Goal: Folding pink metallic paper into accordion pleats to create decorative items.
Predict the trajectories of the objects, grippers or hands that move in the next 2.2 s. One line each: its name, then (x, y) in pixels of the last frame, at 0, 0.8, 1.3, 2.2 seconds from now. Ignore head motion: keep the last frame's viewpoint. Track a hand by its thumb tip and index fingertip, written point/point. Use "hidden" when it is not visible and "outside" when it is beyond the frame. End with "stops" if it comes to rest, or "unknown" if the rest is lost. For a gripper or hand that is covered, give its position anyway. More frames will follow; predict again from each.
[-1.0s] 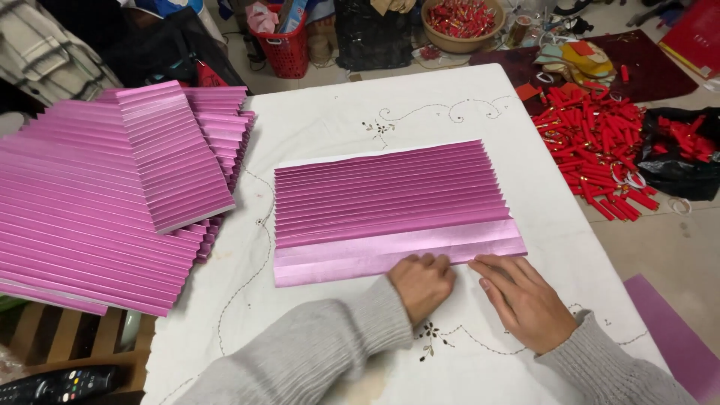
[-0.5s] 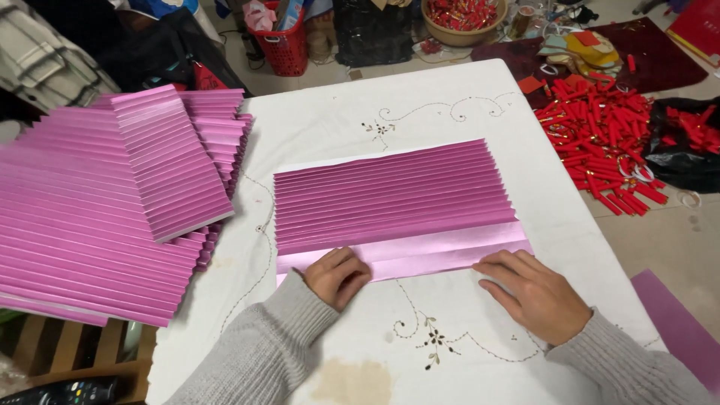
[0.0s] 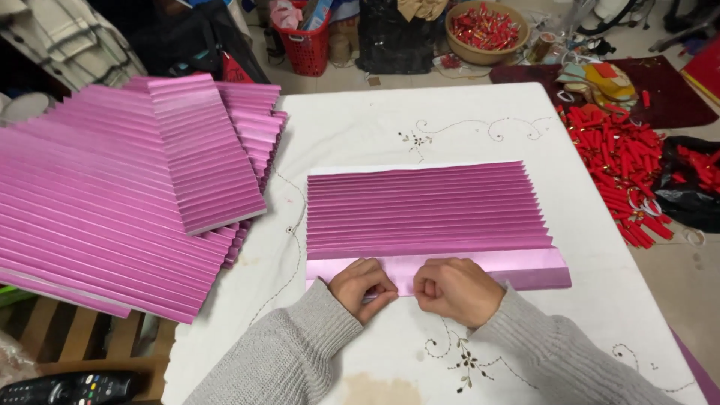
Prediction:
right hand: (419, 299)/(425, 297) (462, 300)/(470, 295) (506, 293)/(511, 288) (521, 297)/(526, 292)

